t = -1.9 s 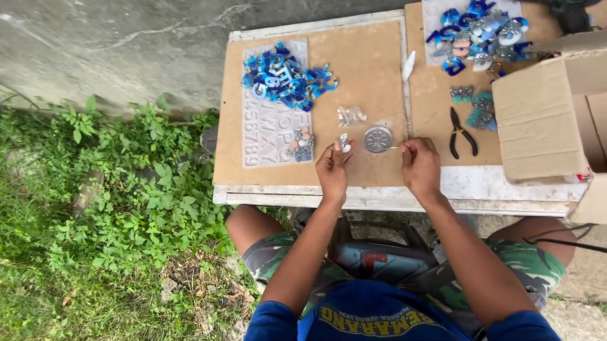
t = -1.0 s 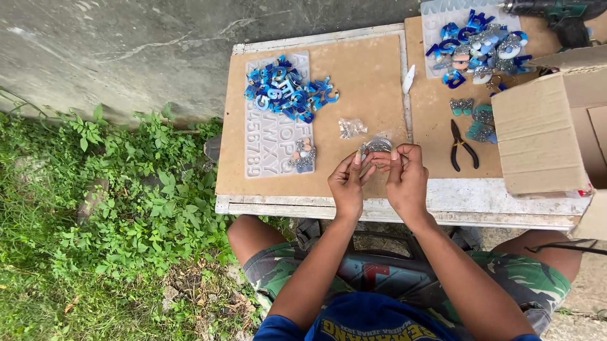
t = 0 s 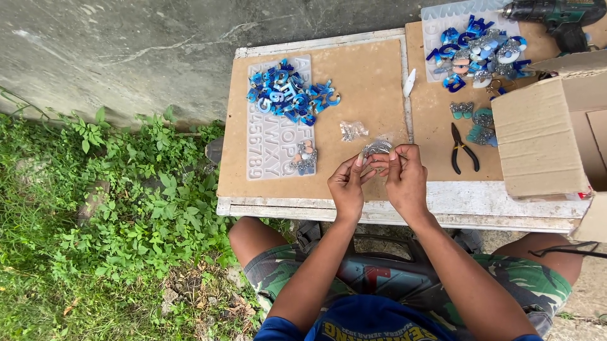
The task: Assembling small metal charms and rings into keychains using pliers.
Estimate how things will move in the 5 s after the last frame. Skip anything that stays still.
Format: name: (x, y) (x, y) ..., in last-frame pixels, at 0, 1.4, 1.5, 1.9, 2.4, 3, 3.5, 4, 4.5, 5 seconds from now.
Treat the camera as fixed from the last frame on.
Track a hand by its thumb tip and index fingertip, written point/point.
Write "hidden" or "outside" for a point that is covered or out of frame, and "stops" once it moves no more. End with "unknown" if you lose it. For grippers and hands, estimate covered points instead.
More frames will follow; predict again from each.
white and silver glitter butterfly charm: (364, 156) (376, 162) (377, 163) (371, 164) (364, 164) (367, 166) (369, 166) (376, 163) (380, 161) (377, 166)
black needle-nose pliers: (461, 147) (460, 147) (462, 146) (458, 137) (394, 174) (397, 176) (397, 175) (427, 154) (436, 158) (406, 169)
left hand: (360, 160)/(363, 153) (370, 162)/(380, 162) (370, 162)/(380, 167) (364, 162)/(375, 164) (358, 163)/(364, 161) (363, 164)/(368, 166) (363, 161)/(368, 165) (371, 164)/(369, 161) (376, 164)/(376, 159) (369, 167)/(377, 164)
right hand: (394, 152)/(393, 152) (455, 159)/(470, 158) (454, 156)/(472, 161) (456, 141)/(439, 149) (390, 180)/(394, 179) (389, 182)/(398, 185) (388, 182)/(397, 188) (420, 157)/(425, 163) (432, 163)/(430, 164) (403, 174)/(400, 176)

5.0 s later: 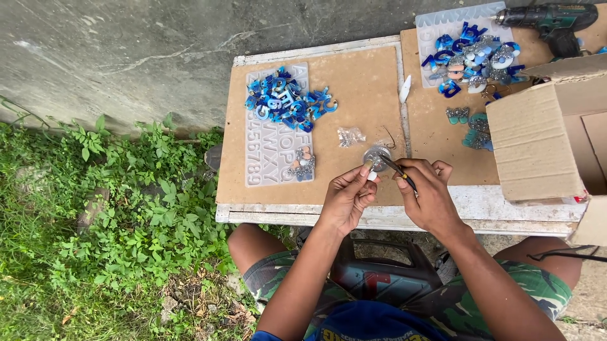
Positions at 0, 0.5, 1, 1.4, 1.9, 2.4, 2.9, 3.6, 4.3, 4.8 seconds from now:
white and silver glitter butterfly charm: (373, 170) (372, 171) (373, 172) (376, 171) (379, 170) (378, 172) (379, 165) (419, 105) (507, 59) hidden
black needle-nose pliers: (401, 173) (404, 175) (405, 177) (407, 172) (436, 157) (458, 151) (459, 157) stops
left hand: (365, 172)/(373, 168) (363, 170)/(371, 166) (367, 171)/(371, 166) (369, 173)/(372, 166) (377, 173)/(373, 171) (377, 173)/(373, 171) (378, 171)/(373, 170) (378, 174)/(369, 155) (366, 181)/(362, 168) (376, 172)/(374, 161)
right hand: (399, 179)/(396, 180) (401, 180)/(402, 183) (399, 181)/(405, 188) (403, 174)/(400, 180) (433, 163)/(437, 166) (440, 161)/(462, 161) (386, 181)/(380, 164) (419, 112)/(420, 103) (525, 60)/(522, 59) (509, 28)/(530, 10)

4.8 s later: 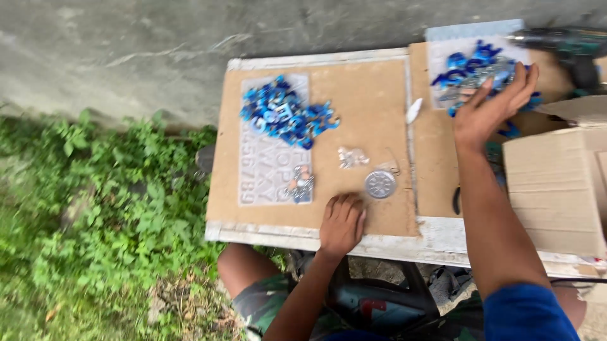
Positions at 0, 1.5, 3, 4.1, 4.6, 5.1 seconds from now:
pink and silver glitter butterfly charm: (303, 176) (285, 192) (334, 212) (358, 226) (343, 204) (339, 199)
small clear bag of metal findings: (353, 157) (353, 157) (353, 157) (353, 157) (336, 172) (333, 173)
left hand: (364, 214)/(362, 202) (289, 196)/(283, 181) (329, 214)/(336, 215) (359, 231)/(356, 222) (347, 203)/(339, 203) (344, 200)/(334, 203)
right hand: (497, 81)/(517, 64) (387, 216)/(389, 209) (371, 224)/(372, 206) (359, 232)/(358, 217) (359, 177)/(352, 175) (339, 175)/(343, 180)

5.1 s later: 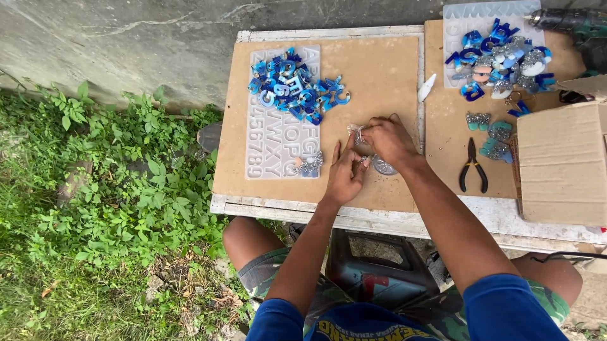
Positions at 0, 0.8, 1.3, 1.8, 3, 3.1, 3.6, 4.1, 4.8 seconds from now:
tiny metal eye pin: hidden hidden hidden hidden hidden hidden (376, 123) (384, 148) (401, 171)
right hand: (364, 139)/(368, 144) (368, 135)/(363, 132) (371, 131)/(369, 128) (373, 130)/(372, 128) (378, 130)/(376, 127) (376, 132)/(376, 127) (378, 125)/(374, 118) (390, 145)/(385, 142) (403, 174)/(403, 168)

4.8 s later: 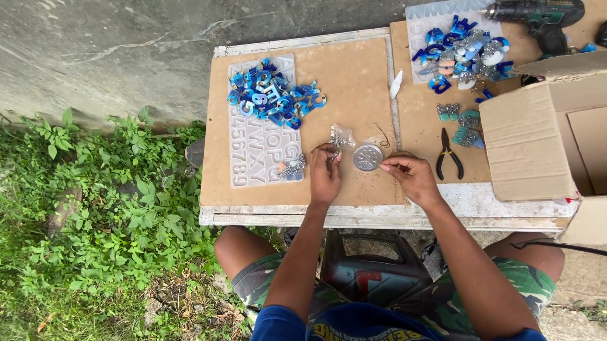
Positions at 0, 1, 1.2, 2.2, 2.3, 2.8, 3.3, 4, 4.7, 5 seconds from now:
pink and silver glitter butterfly charm: (335, 154) (336, 157) (337, 156) (337, 156) (338, 156) (339, 156) (339, 157) (363, 166) stops
tiny metal eye pin: (378, 165) (368, 163) (368, 162) (369, 160) (369, 160) (368, 162) (373, 148) (368, 151) stops
left hand: (340, 155)/(334, 159) (341, 155)/(334, 158) (341, 155)/(335, 158) (342, 155)/(335, 159) (342, 154)/(335, 159) (344, 155)/(337, 159) (338, 154)/(342, 150) (350, 150)/(366, 157) stops
right hand: (381, 168)/(380, 162) (372, 167)/(373, 165) (372, 167)/(373, 164) (372, 164)/(374, 164) (372, 164)/(373, 163) (372, 166)/(373, 166) (375, 150)/(376, 148) (379, 155)/(376, 159) (381, 157)/(381, 163) (379, 158)/(380, 163)

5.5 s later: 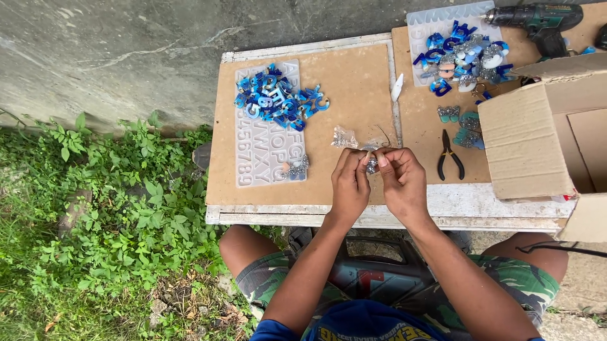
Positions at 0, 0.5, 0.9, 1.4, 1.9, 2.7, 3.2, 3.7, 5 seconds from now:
black needle-nose pliers: (448, 154) (448, 154) (448, 154) (447, 147) (453, 148) (399, 163) (386, 180) (384, 180) (390, 178)
left hand: (363, 155)/(371, 160) (372, 163)/(374, 159) (362, 162)/(365, 156) (346, 150)/(360, 150) (366, 160)/(368, 154) (356, 148)/(364, 163) (361, 148)/(367, 164) (362, 149)/(368, 164) (377, 170)/(371, 150)
right hand: (382, 157)/(382, 161) (378, 159)/(378, 164) (373, 156)/(371, 161) (417, 163)/(438, 157) (445, 155)/(457, 159) (400, 168)/(386, 176) (381, 178)/(380, 186) (380, 180)/(380, 188) (386, 178)/(386, 193)

